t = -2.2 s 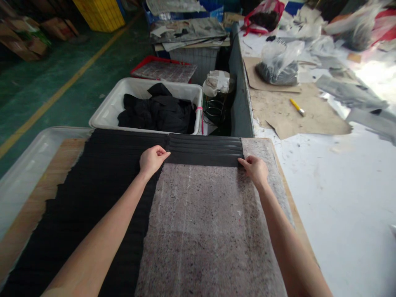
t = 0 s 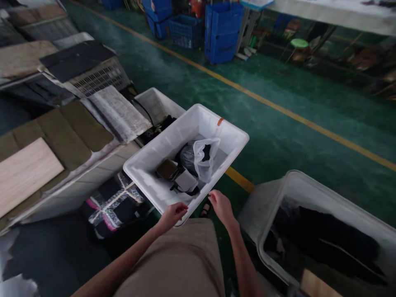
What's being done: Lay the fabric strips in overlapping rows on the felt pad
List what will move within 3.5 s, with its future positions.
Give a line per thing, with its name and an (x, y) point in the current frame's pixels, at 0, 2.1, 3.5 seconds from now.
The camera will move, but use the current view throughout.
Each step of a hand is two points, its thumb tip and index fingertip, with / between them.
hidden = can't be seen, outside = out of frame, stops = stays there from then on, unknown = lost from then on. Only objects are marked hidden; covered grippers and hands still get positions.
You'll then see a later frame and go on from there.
left hand: (187, 209)/(187, 210) (167, 175)/(169, 174) (164, 169)/(168, 173)
right hand: (210, 198)/(208, 197) (176, 146)/(176, 149) (172, 150)/(173, 149)

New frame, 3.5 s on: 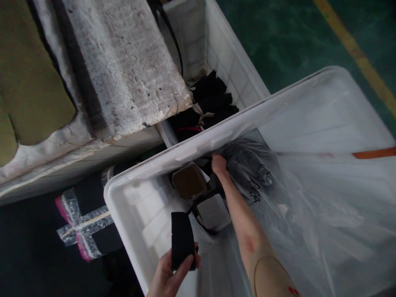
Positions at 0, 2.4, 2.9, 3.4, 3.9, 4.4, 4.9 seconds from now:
small folded bunch of black strips: (183, 239) (204, 190) (210, 197) (204, 204) (204, 203) (209, 200) (226, 227)
left hand: (191, 254)/(195, 250) (203, 193)/(204, 191) (225, 201)/(227, 197) (222, 208)/(220, 205) (222, 208)/(221, 206) (230, 209)/(230, 206) (233, 218)/(242, 219)

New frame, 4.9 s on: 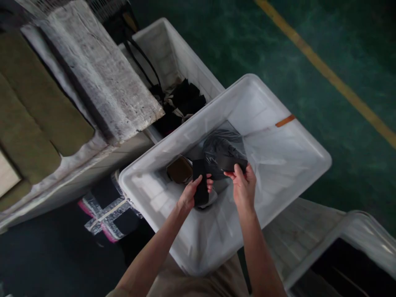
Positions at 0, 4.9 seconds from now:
small folded bunch of black strips: (200, 181) (257, 139)
clear plastic bag: (230, 150) (252, 172)
large bundle of black fabric strips: (224, 150) (265, 167)
left hand: (202, 174)/(210, 177) (268, 151)/(260, 145)
right hand: (235, 166)/(233, 165) (278, 169)/(276, 161)

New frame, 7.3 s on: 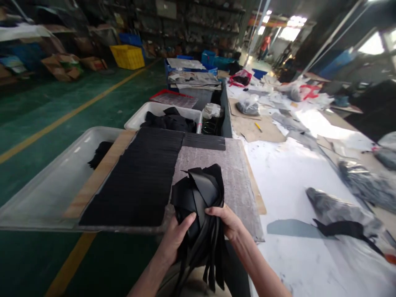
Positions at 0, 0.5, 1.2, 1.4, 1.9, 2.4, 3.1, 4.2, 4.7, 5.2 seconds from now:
large bundle of black fabric strips: (199, 206) (248, 198) (252, 186) (236, 188) (221, 193) stops
black fabric strip: hidden hidden hidden hidden hidden hidden (223, 177) (219, 149) (210, 143) (209, 144)
right hand: (207, 213)/(205, 203) (258, 195)/(255, 193) (263, 178)/(257, 179) (243, 183)/(236, 184) (228, 202)/(229, 208) (228, 171)/(223, 169) (235, 180)/(233, 176) (238, 149)/(238, 153) (227, 144)/(229, 149) (226, 146)/(228, 149)

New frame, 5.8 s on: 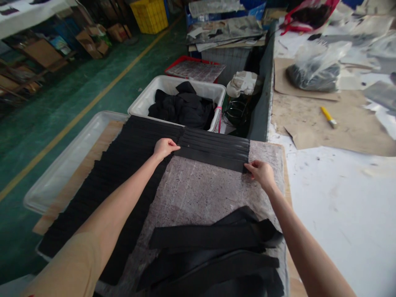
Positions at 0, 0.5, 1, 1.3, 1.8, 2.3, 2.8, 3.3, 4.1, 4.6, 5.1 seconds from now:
black fabric strip: (209, 237) (209, 237) (209, 237) (209, 237) (214, 221) (214, 176) (209, 164) stops
black fabric strip: hidden hidden hidden hidden (220, 235) (220, 235) (220, 235) (220, 235) (220, 235) (219, 230) (210, 185)
left hand: (180, 148)/(175, 149) (180, 148)/(175, 149) (180, 150)/(175, 148) (187, 164)/(184, 161) (197, 223)/(194, 220) (180, 168)/(173, 169) (177, 152)/(172, 154) (178, 152)/(173, 154) (178, 154)/(173, 152) (203, 229)/(203, 217) (182, 178)/(177, 178)
right hand: (246, 164)/(249, 170) (246, 164)/(249, 170) (245, 173)/(248, 174) (230, 250)/(227, 228) (233, 225)/(236, 225) (245, 182)/(251, 186) (244, 168)/(248, 174) (245, 167)/(248, 172) (236, 192)/(239, 189) (229, 231)/(230, 227) (244, 195)/(249, 199)

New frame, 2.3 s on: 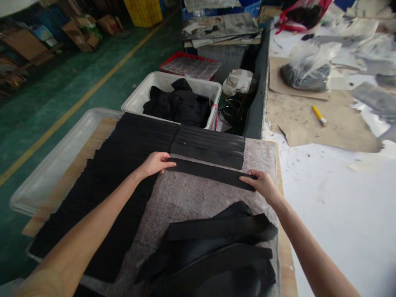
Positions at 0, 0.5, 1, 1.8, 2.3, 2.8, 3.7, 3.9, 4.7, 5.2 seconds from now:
black fabric strip: (210, 172) (205, 161) (207, 161) (204, 162) (205, 162) (205, 162) hidden hidden hidden hidden
black fabric strip: (220, 229) (220, 229) (220, 229) (220, 229) (215, 224) (206, 181) (204, 165) stops
black fabric strip: hidden hidden hidden hidden hidden hidden hidden hidden (213, 257) (209, 268)
left hand: (177, 165)/(169, 166) (174, 150)/(168, 151) (174, 149)/(169, 152) (174, 151)/(170, 150) (200, 223)/(199, 212) (178, 175)/(174, 175) (173, 153)/(168, 154) (173, 153)/(168, 154) (172, 154)/(167, 152) (198, 229)/(196, 226)
right hand: (240, 178)/(246, 182) (239, 165)/(243, 170) (240, 164)/(243, 168) (232, 188)/(235, 185) (225, 225)/(225, 221) (239, 191)/(244, 194) (237, 170)/(242, 178) (237, 170)/(242, 178) (239, 178)/(241, 178) (220, 262)/(221, 254)

